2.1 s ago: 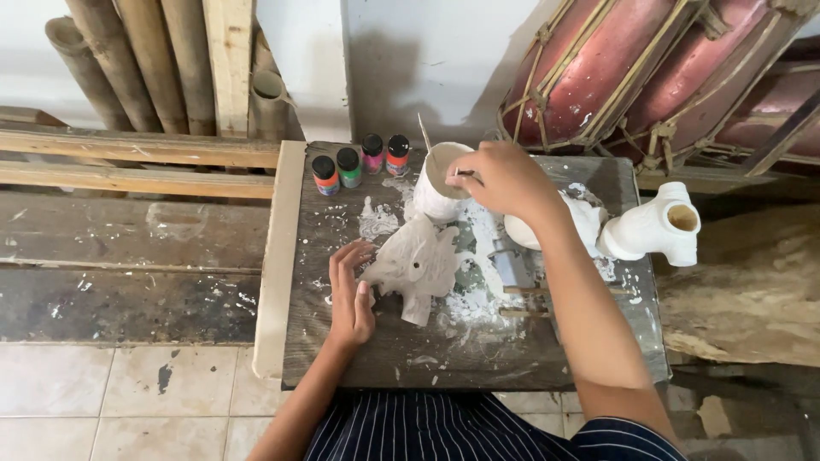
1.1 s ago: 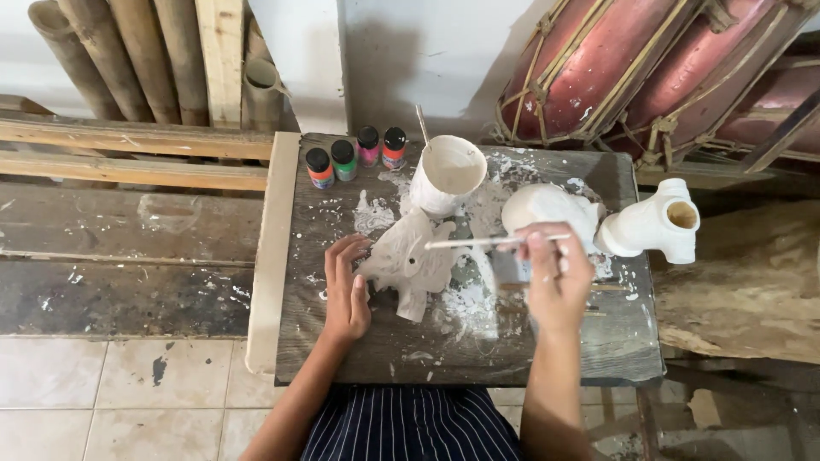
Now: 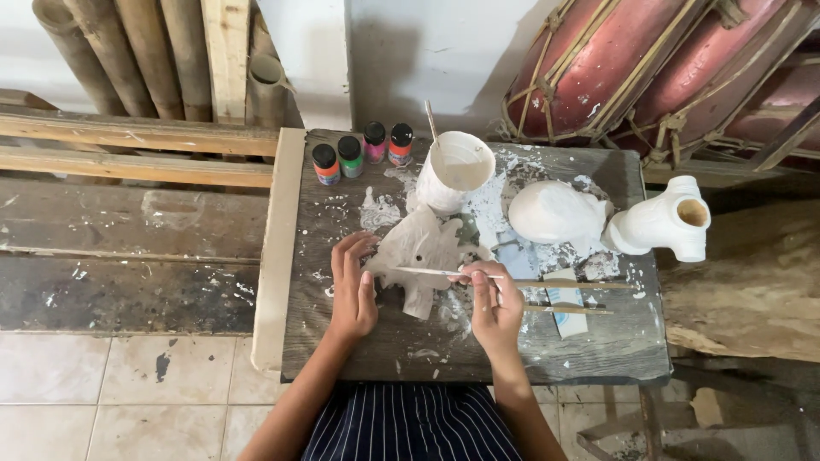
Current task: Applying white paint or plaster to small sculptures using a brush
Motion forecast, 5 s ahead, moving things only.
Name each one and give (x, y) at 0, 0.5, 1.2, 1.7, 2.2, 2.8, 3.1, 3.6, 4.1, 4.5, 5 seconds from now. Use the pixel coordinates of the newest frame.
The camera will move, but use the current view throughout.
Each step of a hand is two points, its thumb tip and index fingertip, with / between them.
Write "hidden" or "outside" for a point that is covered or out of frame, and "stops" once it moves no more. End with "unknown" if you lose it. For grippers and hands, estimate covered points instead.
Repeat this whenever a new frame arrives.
thin white paintbrush: (447, 273) (466, 265) (450, 265) (442, 262) (466, 260) (476, 250) (476, 251) (479, 249) (511, 164) (457, 162) (478, 157)
right hand: (475, 272)/(463, 272) (494, 268)/(480, 267) (476, 265)/(463, 266) (468, 264)/(454, 263) (496, 261)/(482, 262) (504, 252)/(489, 254) (506, 252)/(490, 253) (511, 248)/(495, 252) (539, 153)/(521, 158) (444, 167)/(445, 173) (468, 154)/(457, 169)

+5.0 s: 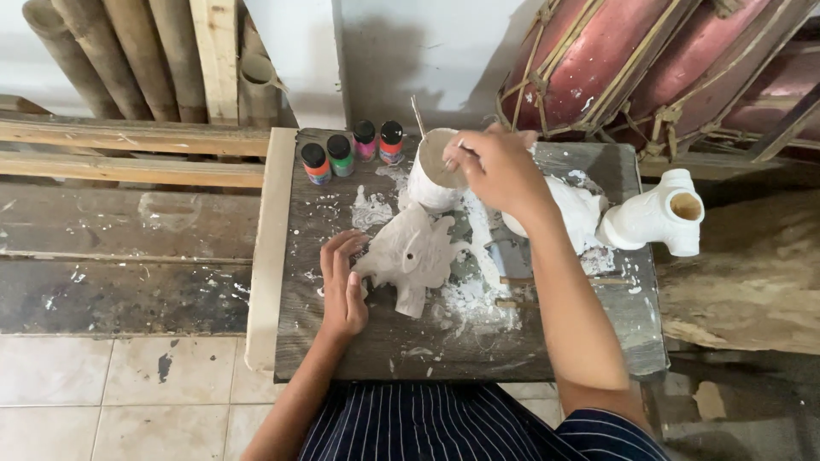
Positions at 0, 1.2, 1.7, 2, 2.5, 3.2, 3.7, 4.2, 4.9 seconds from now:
thin white paintbrush: (466, 151) (466, 293) (461, 302) (451, 306) (462, 308) (473, 303) (472, 301) (467, 304) (444, 312)
right hand: (456, 149)/(445, 164) (503, 293)/(485, 295) (491, 303)/(472, 305) (479, 307)/(461, 309) (494, 302)/(474, 308) (515, 297)/(494, 303) (512, 294)/(492, 299) (498, 298)/(478, 304) (466, 307)/(449, 313)

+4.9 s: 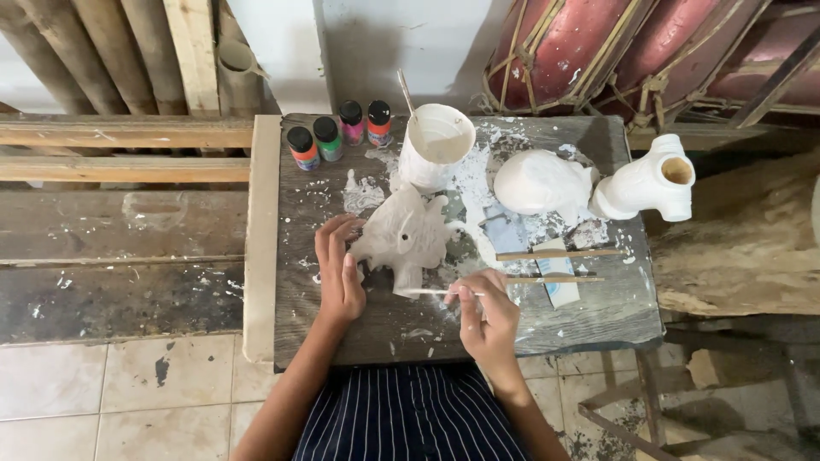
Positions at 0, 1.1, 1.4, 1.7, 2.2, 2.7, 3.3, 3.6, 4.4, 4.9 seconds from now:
thin white paintbrush: (443, 292) (468, 286) (474, 283) (475, 290) (495, 137) (441, 137) (469, 223) (450, 221) (449, 235) (441, 252)
left hand: (344, 258)/(362, 226) (345, 257)/(361, 224) (345, 257)/(361, 223) (346, 259)/(361, 223) (323, 260)/(341, 219) (326, 262)/(339, 214) (337, 254)/(352, 211) stops
right hand: (465, 286)/(448, 293) (502, 274)/(483, 284) (513, 278)/(491, 286) (507, 278)/(488, 287) (522, 128)/(508, 124) (437, 144)/(442, 157) (512, 217)/(493, 226) (486, 221)/(465, 224) (485, 229)/(467, 237) (476, 244)/(460, 252)

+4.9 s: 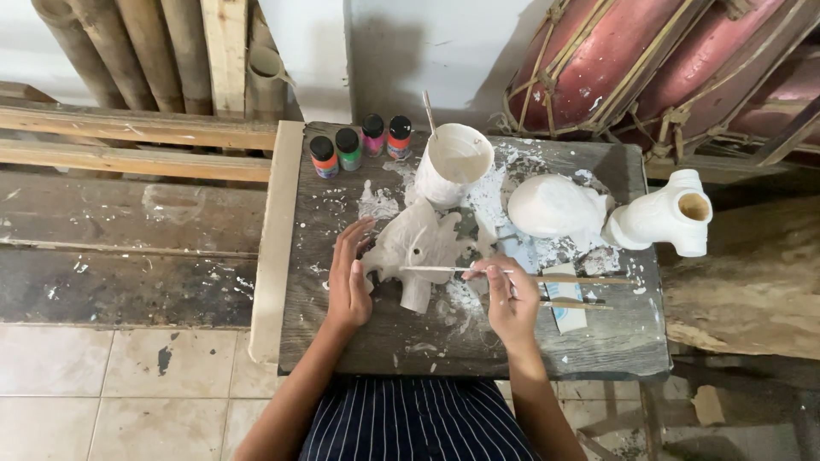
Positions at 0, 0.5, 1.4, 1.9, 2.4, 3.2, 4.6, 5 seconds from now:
thin white paintbrush: (455, 269) (452, 273) (449, 264) (440, 259) (433, 257) (441, 268) (467, 244) (469, 245)
right hand: (490, 265)/(473, 271) (485, 274)/(466, 277) (484, 263)/(464, 267) (475, 255)/(458, 260) (467, 251)/(449, 256) (470, 273)/(454, 277) (504, 247)/(482, 252) (510, 249)/(488, 251)

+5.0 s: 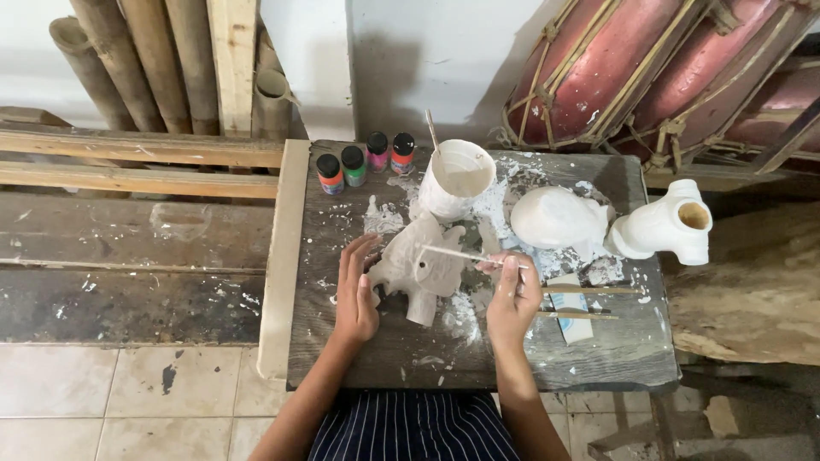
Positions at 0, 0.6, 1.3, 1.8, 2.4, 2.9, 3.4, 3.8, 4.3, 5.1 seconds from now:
thin white paintbrush: (473, 256) (473, 274) (474, 269) (468, 274) (467, 277) (469, 297) (462, 291) (458, 290) (465, 289) (478, 295)
right hand: (513, 260)/(492, 262) (511, 273)/(488, 275) (518, 272)/(494, 275) (510, 268)/(485, 276) (502, 276)/(480, 279) (497, 292)/(478, 297) (495, 288)/(475, 292) (488, 288)/(469, 292) (496, 288)/(476, 293) (504, 287)/(485, 296)

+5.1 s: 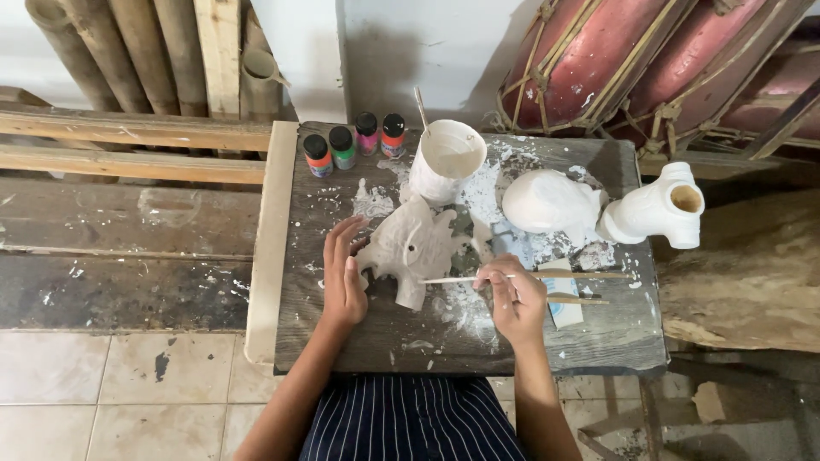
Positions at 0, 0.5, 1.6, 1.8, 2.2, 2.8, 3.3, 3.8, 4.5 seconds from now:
thin white paintbrush: (466, 278) (463, 293) (468, 294) (518, 251) (466, 159) (455, 163) (519, 179) (498, 222) (488, 240)
right hand: (493, 270)/(474, 280) (491, 283)/(475, 293) (502, 280)/(482, 293) (566, 256)/(544, 255) (464, 152)/(464, 150) (453, 166)/(449, 168) (567, 185)/(542, 181) (538, 222)/(520, 220) (524, 242)/(500, 241)

